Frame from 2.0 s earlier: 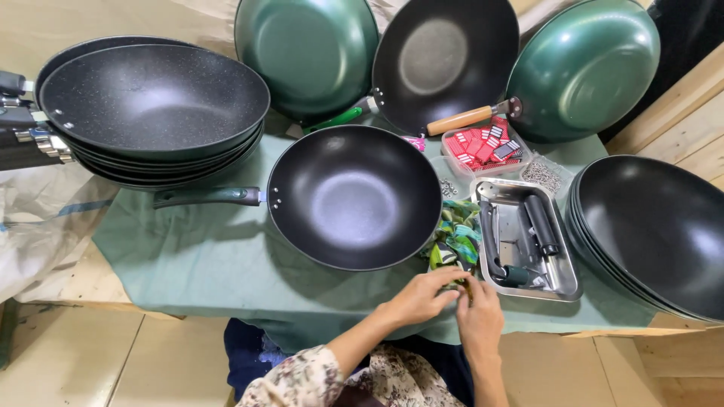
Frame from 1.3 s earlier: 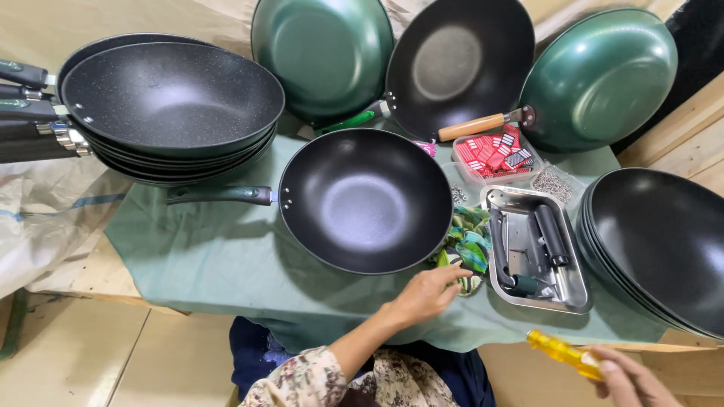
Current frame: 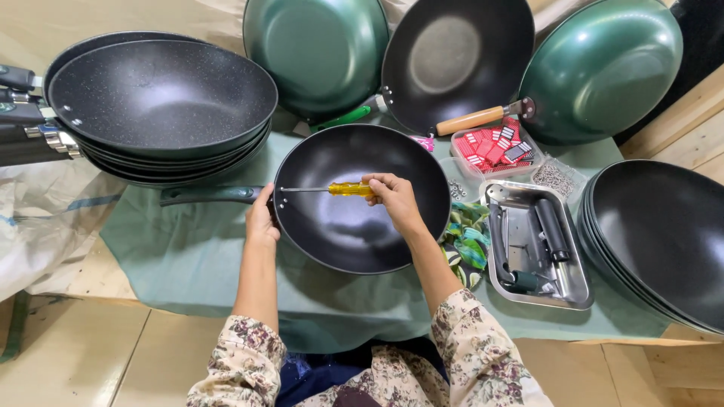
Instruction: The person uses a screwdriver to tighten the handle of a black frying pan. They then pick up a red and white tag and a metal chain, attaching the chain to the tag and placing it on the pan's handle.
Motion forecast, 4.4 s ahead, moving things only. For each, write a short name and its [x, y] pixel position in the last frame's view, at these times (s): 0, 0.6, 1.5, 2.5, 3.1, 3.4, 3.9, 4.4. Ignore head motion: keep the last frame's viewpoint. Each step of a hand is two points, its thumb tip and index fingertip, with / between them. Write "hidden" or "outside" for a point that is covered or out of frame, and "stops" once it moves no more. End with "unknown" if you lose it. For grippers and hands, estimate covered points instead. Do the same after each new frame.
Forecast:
right hand: [371, 181]/[365, 176] [374, 180]/[367, 175] [376, 177]/[375, 171] [376, 184]/[378, 172] [378, 182]/[378, 181] stops

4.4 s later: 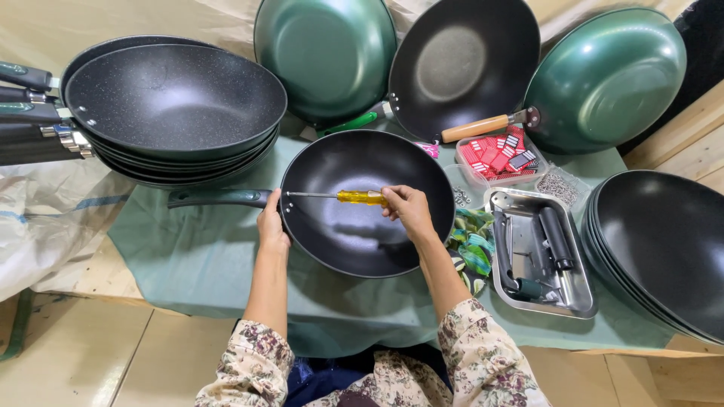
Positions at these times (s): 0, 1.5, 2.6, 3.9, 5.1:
left hand: [281, 190]/[283, 197] [291, 206]/[287, 205] [288, 205]/[285, 206] [288, 205]/[285, 204] [282, 216]/[286, 214]

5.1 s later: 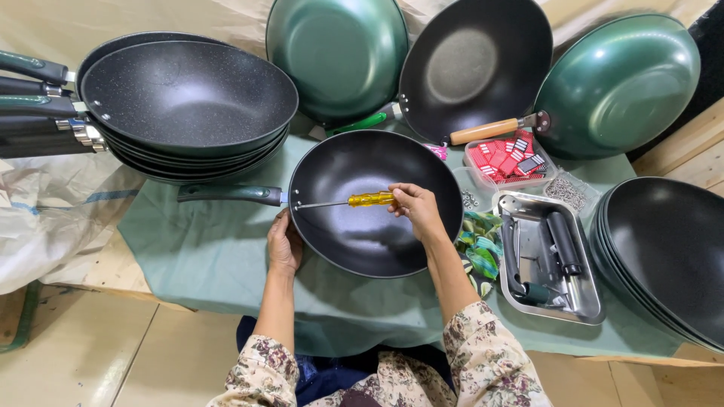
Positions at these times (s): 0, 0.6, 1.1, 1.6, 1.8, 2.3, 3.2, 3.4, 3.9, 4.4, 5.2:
right hand: [394, 190]/[391, 186] [393, 200]/[391, 188] [396, 204]/[393, 196] [394, 202]/[395, 197] [393, 202]/[393, 199] [393, 205]/[393, 198] [393, 210]/[392, 206] [395, 212]/[393, 206] [396, 213]/[396, 200] stops

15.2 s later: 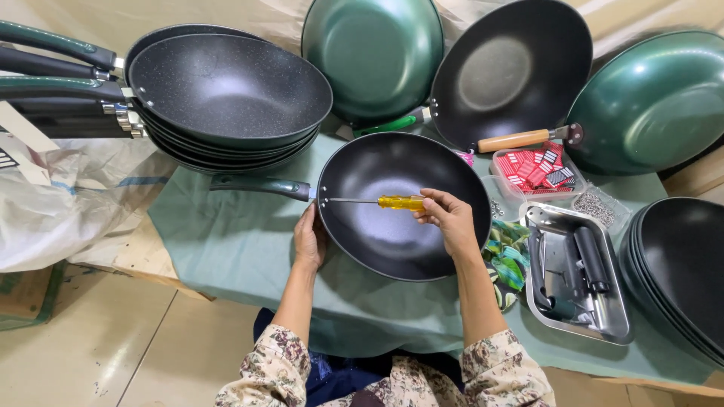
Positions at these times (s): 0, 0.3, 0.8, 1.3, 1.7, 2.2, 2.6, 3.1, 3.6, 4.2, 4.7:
right hand: [424, 199]/[422, 190] [423, 199]/[421, 190] [423, 199]/[420, 191] [421, 199]/[419, 190] [418, 202]/[415, 191] [423, 205]/[418, 186] [425, 201]/[424, 199] stops

